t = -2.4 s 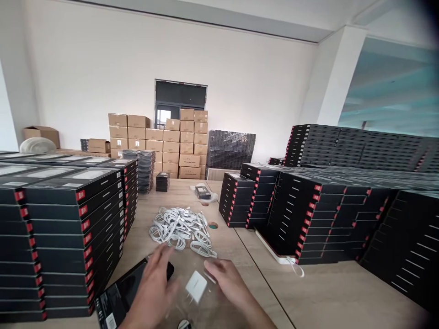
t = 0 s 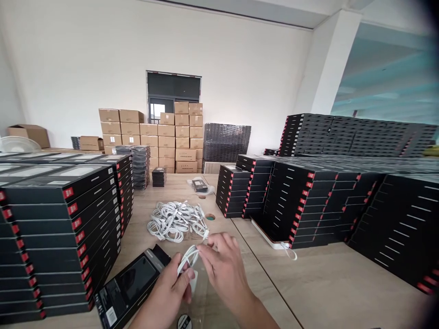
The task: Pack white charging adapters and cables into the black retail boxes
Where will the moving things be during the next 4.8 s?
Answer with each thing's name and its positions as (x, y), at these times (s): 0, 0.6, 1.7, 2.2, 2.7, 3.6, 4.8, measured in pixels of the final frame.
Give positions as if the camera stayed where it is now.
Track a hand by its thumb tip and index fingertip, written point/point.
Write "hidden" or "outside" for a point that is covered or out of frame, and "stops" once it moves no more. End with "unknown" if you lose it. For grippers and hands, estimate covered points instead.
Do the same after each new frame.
clear tray with white adapter: (188, 303) (188, 303) (188, 303) (191, 299) (195, 258) (185, 255) (177, 254)
coiled white cable: (189, 260) (185, 263) (195, 265) (226, 266) (212, 258) (196, 264) (187, 269)
left hand: (195, 265)/(191, 274) (193, 268)/(191, 267) (195, 262)/(198, 272) (178, 301)/(178, 301) (191, 265)/(181, 249) (192, 262)/(183, 252) (187, 261)/(185, 255)
right hand: (205, 248)/(197, 251) (191, 250)/(193, 262) (201, 241)/(198, 236) (227, 227)/(226, 240) (219, 231)/(210, 240) (201, 241)/(195, 233) (189, 255)/(187, 252)

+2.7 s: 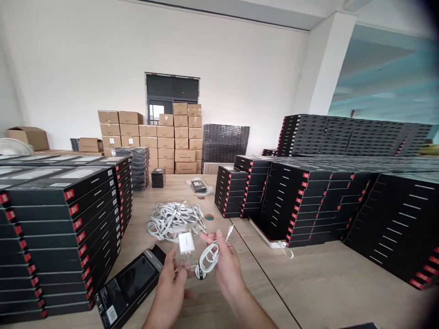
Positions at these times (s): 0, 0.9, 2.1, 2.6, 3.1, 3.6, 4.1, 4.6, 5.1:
clear tray with white adapter: (192, 256) (183, 254) (175, 253) (170, 252) (174, 249) (179, 252) (176, 261) (177, 261) (180, 266)
coiled white cable: (209, 257) (194, 263) (185, 267) (181, 264) (181, 260) (185, 266) (185, 273) (184, 275) (185, 282)
left hand: (189, 263)/(180, 248) (190, 260)/(182, 251) (185, 259)/(183, 254) (184, 255)/(182, 250) (180, 253)/(178, 243) (179, 253)/(179, 237) (181, 257)/(181, 242) (181, 256)/(177, 234) (185, 263)/(185, 241)
right hand: (217, 230)/(208, 240) (199, 240)/(193, 232) (187, 253)/(185, 251) (186, 256)/(183, 250) (193, 249)/(191, 240) (199, 240)/(197, 233) (189, 248)/(194, 247) (188, 246)/(190, 244) (190, 251)/(185, 241)

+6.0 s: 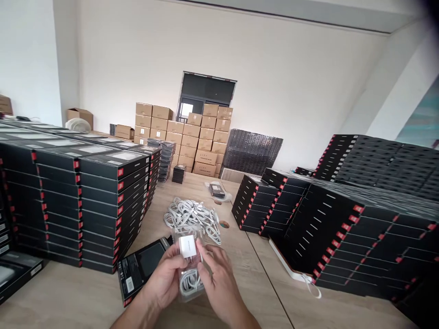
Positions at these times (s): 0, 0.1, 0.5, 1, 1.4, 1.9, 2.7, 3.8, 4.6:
black retail box: (144, 269) (144, 269) (144, 269) (144, 269) (144, 269) (147, 270) (166, 262) (204, 288) (204, 272)
clear tray with white adapter: (189, 264) (189, 264) (191, 265) (192, 263) (199, 287) (207, 267) (206, 250) (204, 261) (203, 275)
coiled white cable: (191, 281) (191, 281) (194, 281) (194, 279) (191, 309) (197, 278) (194, 257) (207, 280) (212, 275)
left hand: (191, 265)/(194, 242) (190, 264)/(193, 240) (189, 267)/(193, 240) (188, 261)/(192, 237) (195, 272)/(198, 247) (172, 268)/(167, 246) (183, 269)/(191, 230) unknown
right hand: (202, 263)/(197, 239) (202, 267)/(197, 238) (208, 262)/(198, 240) (215, 250)/(211, 234) (214, 255)/(208, 244) (224, 249)/(220, 242) (227, 247)/(224, 233) (223, 255)/(211, 241) (222, 258)/(221, 257)

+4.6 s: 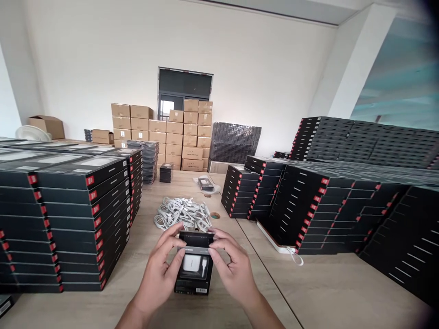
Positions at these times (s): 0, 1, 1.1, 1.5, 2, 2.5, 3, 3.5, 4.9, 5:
black retail box: (193, 266) (195, 269) (195, 270) (196, 259) (161, 289) outside outside outside stops
clear tray with white adapter: (193, 269) (194, 271) (195, 271) (198, 252) (161, 282) (102, 295) (21, 313) outside hidden hidden
coiled white cable: (204, 267) (204, 270) (204, 271) (206, 257) (168, 294) hidden hidden hidden hidden hidden
black retail box: hidden hidden hidden hidden hidden hidden hidden hidden (170, 254) (175, 263)
clear tray with white adapter: hidden hidden hidden hidden hidden hidden hidden hidden (167, 245) (173, 252)
left hand: (183, 251)/(186, 247) (180, 251)/(187, 251) (180, 254)/(186, 252) (190, 260)/(182, 225) (147, 317)/(148, 261) outside outside (182, 296)/(185, 281) (164, 239)/(174, 241) (168, 240)/(174, 238)
right hand: (212, 248)/(211, 248) (211, 251)/(205, 252) (212, 252)/(206, 253) (215, 239)/(212, 232) (207, 240)/(199, 239) (198, 248)/(193, 252) (197, 251)/(192, 254) unknown

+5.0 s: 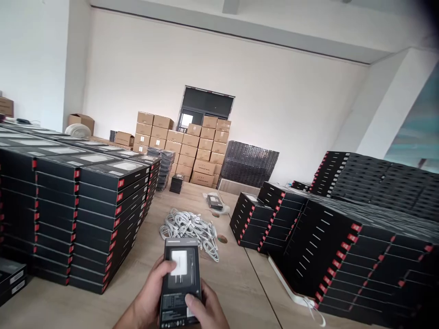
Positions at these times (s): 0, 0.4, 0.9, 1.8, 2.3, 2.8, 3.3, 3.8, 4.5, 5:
black retail box: (181, 283) (175, 267) (170, 287) (169, 284) (142, 286) (134, 291) stops
clear tray with white adapter: (180, 271) (172, 265) hidden hidden (213, 276) (194, 314) (198, 325) stops
coiled white cable: hidden hidden hidden hidden hidden (209, 249) (191, 258) (197, 286) (197, 277) (201, 286)
left hand: (175, 255)/(181, 254) (184, 260)/(164, 227) (179, 316)/(209, 269) (178, 302)/(201, 251) (163, 285)/(169, 252) (194, 324)/(208, 305) (191, 262)/(193, 254) (201, 284)/(203, 284) (201, 275)/(197, 279) (205, 285)/(200, 291)
right hand: (192, 286)/(188, 265) (185, 295)/(186, 262) (195, 297)/(188, 273) (201, 274)/(192, 272) (229, 261)/(229, 266) (214, 256)/(214, 254) (203, 271)/(201, 273) (210, 271)/(203, 276) (218, 266)/(214, 269) (228, 268)/(215, 277)

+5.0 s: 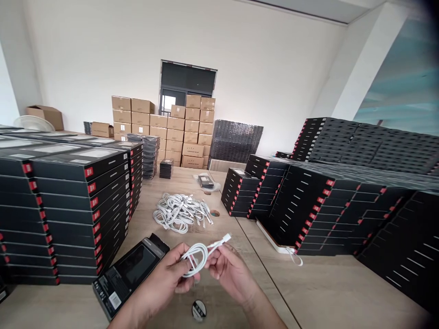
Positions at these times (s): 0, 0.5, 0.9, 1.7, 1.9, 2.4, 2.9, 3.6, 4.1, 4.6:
coiled white cable: (195, 259) (194, 257) (191, 261) (192, 266) (192, 260) (192, 255) (189, 255) (195, 260) (197, 266) (226, 264)
left hand: (199, 257)/(196, 263) (196, 254)/(194, 260) (196, 259)/(194, 261) (189, 264)/(192, 267) (191, 259)/(193, 263) (191, 258)/(192, 260) (195, 253)/(191, 262) (197, 252)/(195, 264) (197, 259)/(195, 265) (196, 256)/(193, 270)
right hand: (220, 239)/(209, 248) (209, 243)/(204, 247) (196, 259)/(194, 261) (192, 265)/(193, 265) (191, 259)/(191, 260) (192, 255)/(191, 262) (201, 247)/(198, 261) (206, 262)/(197, 273) (210, 247)/(204, 245) (235, 230)/(227, 243)

